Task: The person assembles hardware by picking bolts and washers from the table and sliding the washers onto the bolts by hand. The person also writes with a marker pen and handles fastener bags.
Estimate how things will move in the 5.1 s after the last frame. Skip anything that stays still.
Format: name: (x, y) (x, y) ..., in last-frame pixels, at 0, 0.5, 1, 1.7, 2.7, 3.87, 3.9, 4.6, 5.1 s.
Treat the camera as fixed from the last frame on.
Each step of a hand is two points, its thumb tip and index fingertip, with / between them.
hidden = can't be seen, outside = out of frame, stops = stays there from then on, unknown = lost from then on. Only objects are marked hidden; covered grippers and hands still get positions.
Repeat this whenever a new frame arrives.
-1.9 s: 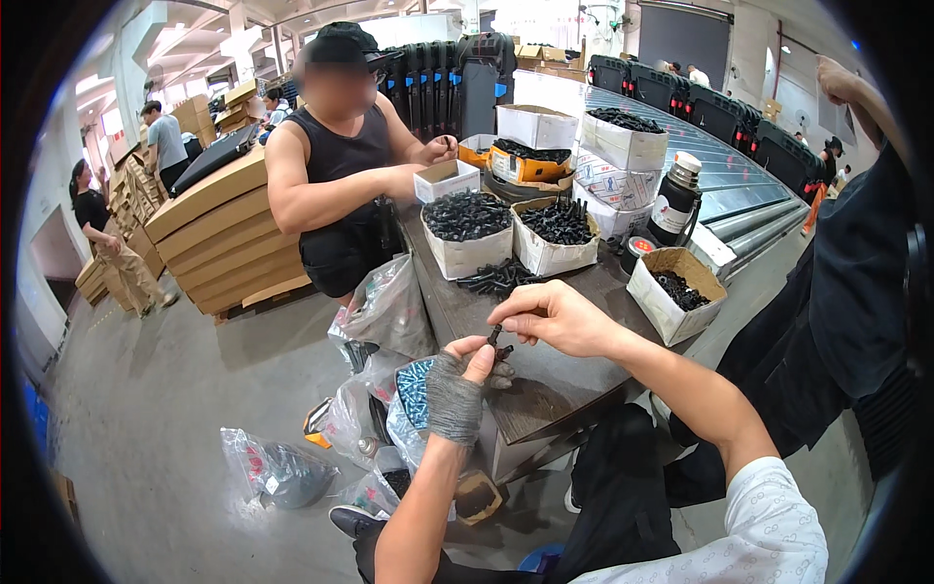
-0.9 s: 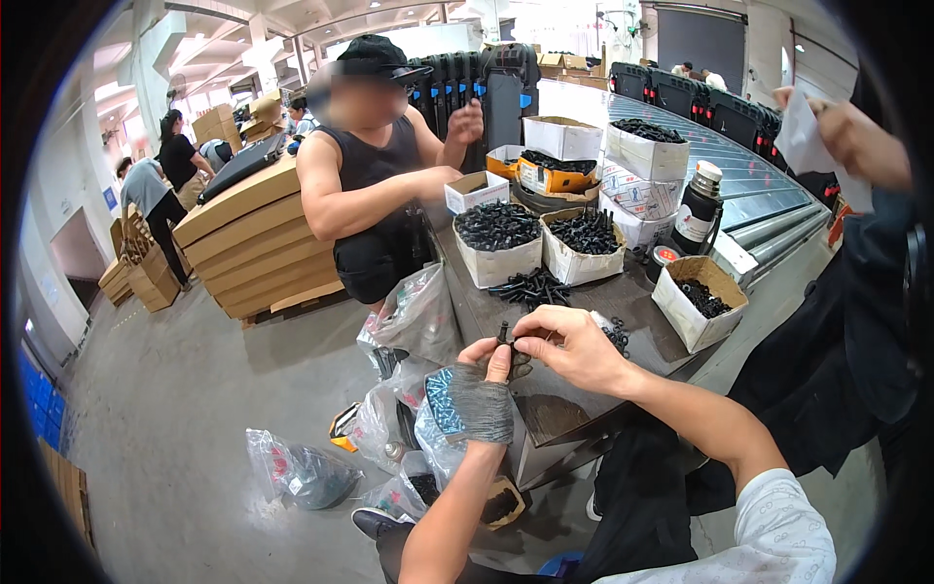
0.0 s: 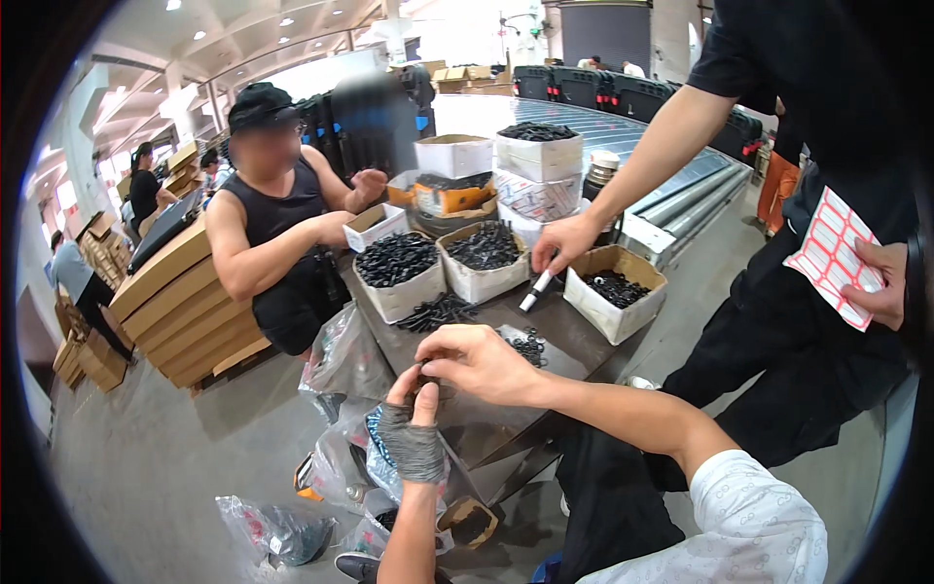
white marker pen: (539, 286) (539, 286) (539, 286) (539, 286) (539, 286) (539, 286) (539, 286) (532, 350) (555, 367)
white marker cap: (527, 304) (527, 304) (527, 304) (527, 304) (527, 304) (527, 304) (527, 304) (504, 373) (438, 447)
bunch of black bolts: (426, 378) (419, 393) (426, 427) (429, 513) hidden hidden hidden hidden hidden
left hand: (428, 385)/(416, 368) (413, 402)/(403, 385) (418, 438)/(405, 420) (410, 538)/(389, 506) (381, 581)/(369, 560) (482, 365)/(480, 350) (494, 348)/(489, 332) (501, 377)/(502, 364) (423, 490)/(428, 488)
right hand: (430, 368)/(422, 355) (430, 391)/(422, 378) (438, 426)/(429, 416) (452, 514)/(443, 508) (485, 513)/(486, 514) (535, 511)/(522, 508) (540, 508)/(527, 505) (550, 356)/(529, 352) (578, 346)/(562, 351)

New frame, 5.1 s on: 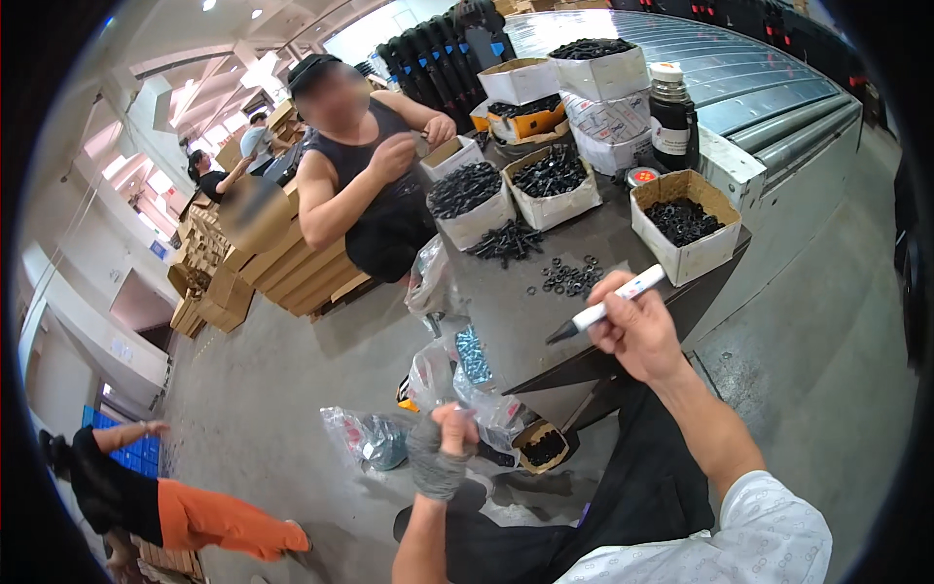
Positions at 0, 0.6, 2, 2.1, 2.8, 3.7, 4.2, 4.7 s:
white marker pen: (607, 305) (457, 358) (436, 361) (436, 362) (436, 380) (458, 391) (462, 377) (554, 252)
white marker cap: (474, 372) (412, 428) (417, 426) (419, 426) hidden (420, 430) (416, 414) (515, 272)
left hand: (459, 407)/(468, 407) (420, 429)/(413, 414) (417, 429)/(419, 418) (417, 428)/(419, 418) (404, 437)/(404, 429) (429, 433)/(426, 420) (421, 415)/(416, 403) (506, 277)/(506, 268)
right hand: (613, 288)/(598, 291) (455, 352)/(449, 358) (441, 358)/(428, 359) (441, 359)/(428, 361) (440, 375)/(429, 380) (452, 398)/(448, 404) (460, 382)/(451, 380) (525, 440)/(515, 449)

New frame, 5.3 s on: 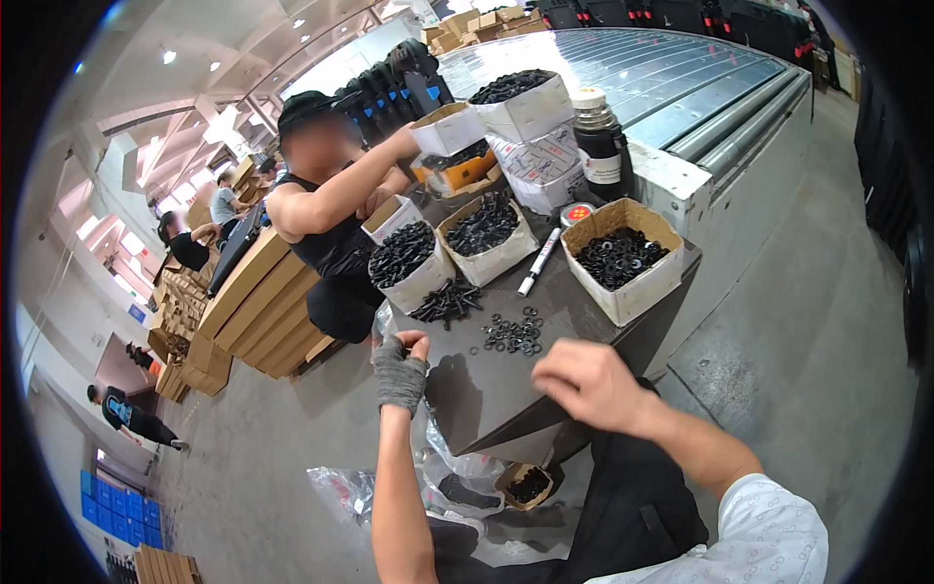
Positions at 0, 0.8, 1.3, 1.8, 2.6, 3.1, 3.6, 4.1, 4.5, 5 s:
bunch of black bolts: hidden hidden (452, 300) (497, 400) (461, 435) (478, 403) (481, 400) (482, 399) (483, 399) (470, 381)
small black washers: hidden hidden hidden hidden hidden hidden (532, 327) (532, 327) (534, 334) (502, 352)
left hand: (424, 340)/(421, 337) (450, 317)/(447, 305) (445, 311)/(443, 304) (500, 401)/(494, 384) (466, 444)/(455, 427) (470, 409)/(466, 398) (473, 401)/(471, 388) (474, 402)/(473, 387) (474, 401)/(473, 388) (459, 386)/(455, 375)
right hand: (543, 386)/(545, 376) (543, 352)/(545, 337) (545, 348)/(546, 337) (501, 387)/(499, 379) (478, 433)/(467, 422) (539, 347)/(535, 336) (531, 338)/(532, 324) (537, 323)/(533, 313) (537, 333)/(536, 326) (499, 346)/(500, 350)

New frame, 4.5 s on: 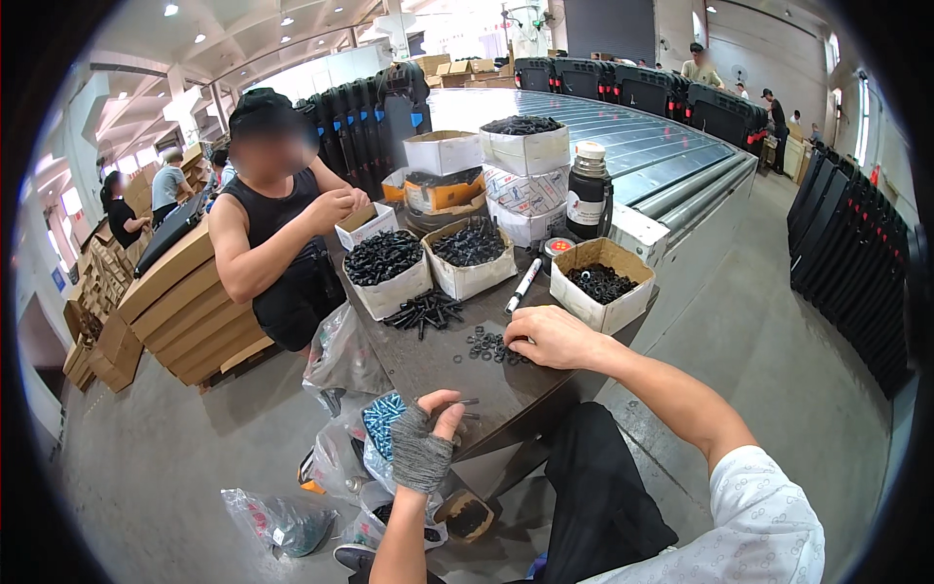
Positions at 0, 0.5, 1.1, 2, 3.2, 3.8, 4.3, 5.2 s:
bunch of black bolts: (467, 407) (455, 388) (430, 378) (437, 376) (427, 375) (426, 375) (425, 375) (428, 388)
small black washers: (512, 349) (490, 360) (437, 371) (432, 360) (424, 368) hidden hidden hidden
small black washers: hidden hidden hidden hidden hidden (482, 353) (466, 363) hidden
left hand: (459, 409)/(455, 396) (445, 392)/(436, 383) (417, 382)/(414, 376) (423, 379)/(429, 374) (417, 379)/(413, 362) unknown
right hand: (518, 347)/(514, 341) (491, 352)/(487, 358) (443, 371)/(432, 369) (434, 348)/(423, 359) (437, 367)/(432, 364) (511, 383)/(493, 374) (491, 387)/(469, 372) (534, 415)/(520, 412)

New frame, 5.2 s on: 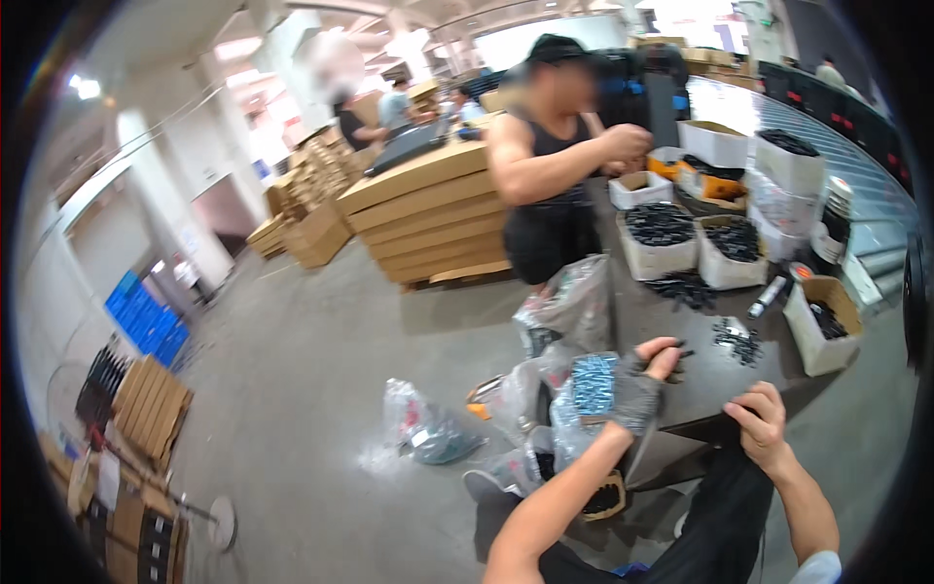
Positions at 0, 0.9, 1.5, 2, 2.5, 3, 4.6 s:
bunch of black bolts: (680, 352) (699, 347) (682, 340) (687, 342) (687, 339) (675, 358) hidden
small black washers: hidden (712, 344) (682, 330) (690, 324) (685, 328) hidden hidden
left hand: (679, 349)/(680, 339) (688, 348)/(689, 338) (672, 337)/(677, 330) (675, 341)/(676, 335) (678, 339)/(677, 337) (667, 360)/(663, 336) (532, 513)/(535, 484)
right hand: (744, 418)/(738, 408) (718, 344)/(715, 335) (696, 337)/(694, 329) (697, 323)/(685, 317) (693, 325)/(684, 325) (678, 345)/(674, 337) (607, 499)/(610, 500)

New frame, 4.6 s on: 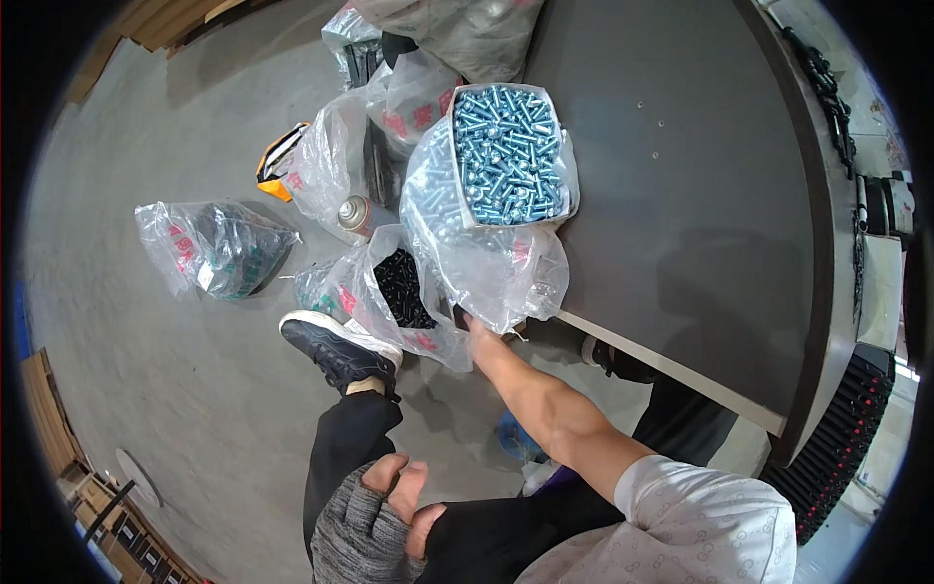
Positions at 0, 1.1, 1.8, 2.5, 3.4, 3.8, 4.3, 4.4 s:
bunch of black bolts: hidden hidden (808, 105) (807, 156) (797, 144) (867, 358) (849, 399) (840, 411)
left hand: (437, 510)/(422, 464) (496, 425)/(494, 385) (805, 136)/(805, 99) (806, 184)/(805, 142) (807, 180)/(791, 145) (863, 350)/(879, 335) (830, 405)/(869, 380) (822, 412)/(852, 393)
right hand: (479, 301)/(483, 301) (484, 327)/(475, 309) (628, 478)/(610, 461) (749, 547)/(752, 544) (829, 408)/(848, 366) (854, 400)/(848, 366) (846, 416)/(848, 389) (841, 425)/(843, 400)

